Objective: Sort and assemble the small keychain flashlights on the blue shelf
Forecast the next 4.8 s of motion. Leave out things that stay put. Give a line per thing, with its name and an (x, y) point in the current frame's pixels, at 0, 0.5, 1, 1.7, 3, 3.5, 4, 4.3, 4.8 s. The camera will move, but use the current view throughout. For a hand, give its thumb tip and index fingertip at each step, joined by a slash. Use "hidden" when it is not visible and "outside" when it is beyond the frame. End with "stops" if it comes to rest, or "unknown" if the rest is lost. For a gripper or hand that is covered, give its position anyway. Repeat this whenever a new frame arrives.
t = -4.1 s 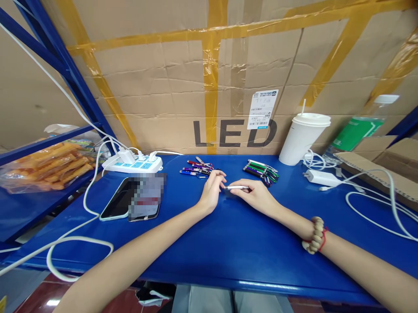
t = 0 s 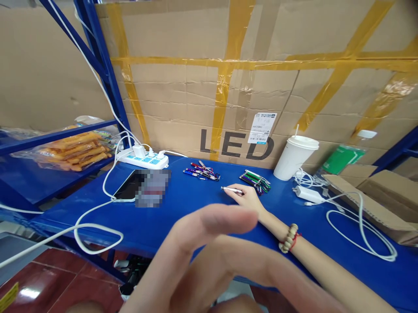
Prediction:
silver keychain flashlight: (233, 190) (239, 191) (237, 190) (234, 188) (234, 189) (233, 187) (233, 189) (237, 187) (245, 181)
blue keychain flashlight: (191, 172) (191, 172) (191, 172) (191, 172) (191, 172) (191, 172) (191, 172) (191, 172) (205, 179)

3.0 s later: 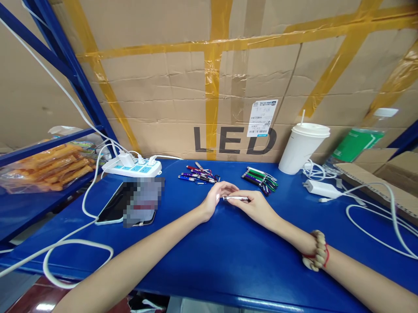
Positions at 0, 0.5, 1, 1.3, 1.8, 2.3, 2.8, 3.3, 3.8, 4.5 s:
silver keychain flashlight: (236, 198) (236, 195) (236, 198) (239, 194) (247, 184) (248, 181) stops
blue keychain flashlight: (187, 178) (187, 178) (187, 178) (187, 178) (203, 184) (221, 190) (237, 196) (231, 198) (239, 196) (239, 197)
left hand: (225, 182)/(238, 190) (224, 181)/(237, 188) (224, 181)/(234, 187) (218, 181)/(224, 183) (183, 179)/(186, 177) (210, 190)/(212, 187) (234, 198)/(236, 196) (235, 202)/(238, 196) (219, 181)/(225, 184) (217, 179)/(226, 185)
right hand: (228, 200)/(223, 199) (230, 198)/(223, 194) (233, 194)/(228, 201) (237, 194)/(231, 192) (254, 187)/(249, 185) (243, 191)/(237, 187) (235, 198)/(230, 195) (234, 193)/(236, 209) (232, 196)/(227, 195) (232, 197)/(227, 195)

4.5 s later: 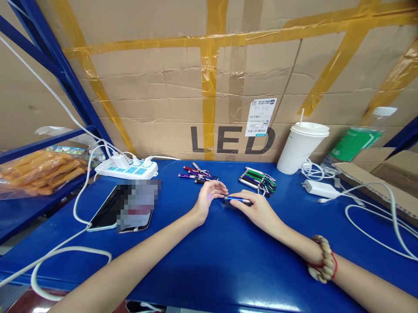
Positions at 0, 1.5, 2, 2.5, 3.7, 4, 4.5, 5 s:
blue keychain flashlight: (238, 199) (237, 200) (238, 202) (239, 198) (242, 183) (247, 185) stops
black keychain flashlight: (201, 182) (201, 182) (201, 182) (201, 182) hidden hidden (212, 182) (245, 205)
left hand: (215, 181)/(224, 187) (217, 182)/(225, 188) (216, 183)/(227, 189) (217, 183)/(226, 189) (219, 193)/(222, 193) (218, 192)/(222, 191) (218, 193)/(221, 184) (227, 195)/(232, 193)
right hand: (230, 200)/(225, 198) (230, 199)/(224, 198) (229, 202)/(224, 202) (232, 195)/(226, 198) (252, 189)/(248, 190) (249, 198)/(245, 190) (231, 217)/(224, 216) (226, 245)/(216, 242)

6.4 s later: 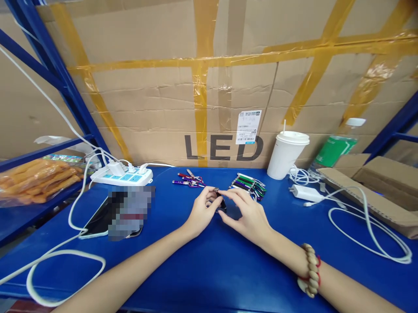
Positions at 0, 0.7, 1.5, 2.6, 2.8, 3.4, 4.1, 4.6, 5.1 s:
black keychain flashlight: (221, 202) (221, 203) (222, 198) (224, 207) (224, 207) (225, 208) (221, 211) (225, 207) (227, 203)
left hand: (223, 197)/(220, 195) (223, 195)/(214, 205) (212, 187)/(213, 199) (207, 189)/(211, 191) stops
right hand: (223, 209)/(219, 194) (223, 202)/(215, 205) (223, 197)/(216, 204) (218, 204)/(215, 211) (218, 203)/(215, 211) (218, 204)/(215, 212) (218, 204)/(220, 221) (225, 206)/(219, 205) (231, 205)/(225, 200)

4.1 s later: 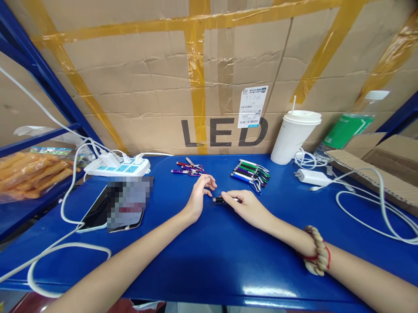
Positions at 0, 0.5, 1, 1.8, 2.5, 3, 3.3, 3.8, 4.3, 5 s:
black keychain flashlight: (224, 200) (228, 195) (230, 191) (237, 183) (236, 180) stops
purple keychain flashlight: (180, 171) (180, 171) (180, 171) (180, 171) (177, 172) (197, 178) (225, 192) (224, 190) (211, 190) (203, 188)
left hand: (209, 178)/(214, 182) (210, 178)/(214, 181) (210, 179)/(214, 182) (210, 179)/(214, 182) (198, 182)/(191, 170) (204, 186)/(203, 180) (219, 194)/(223, 190) (214, 187)/(214, 187) (206, 179)/(205, 178) (200, 177)/(202, 175)
right hand: (220, 193)/(223, 209) (227, 194)/(221, 193) (234, 193)/(227, 188) (242, 185)/(237, 183) (233, 186)/(230, 186) (226, 197)/(220, 198) (228, 195)/(223, 189) (228, 194)/(226, 191) (229, 195)/(224, 190) (227, 198)/(221, 195)

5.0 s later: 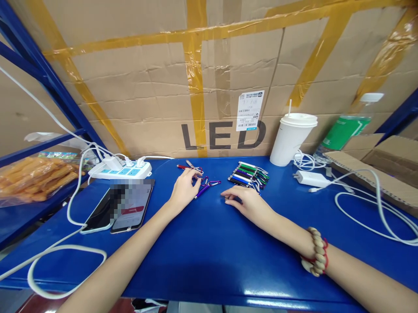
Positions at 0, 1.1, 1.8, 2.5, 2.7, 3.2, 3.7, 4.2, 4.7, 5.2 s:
purple keychain flashlight: (202, 190) (223, 186) (220, 190) (227, 194) stops
left hand: (200, 179)/(202, 178) (220, 188)/(220, 186) (223, 190)/(223, 189) (207, 178)/(212, 182) stops
right hand: (226, 200)/(220, 197) (227, 187)/(224, 184) (224, 190)/(220, 196) (221, 197)/(218, 194) (221, 197)/(218, 194) (220, 199)/(218, 198) (219, 200)/(219, 198) (220, 198)/(218, 196) (219, 202)/(219, 201) (221, 198)/(218, 195)

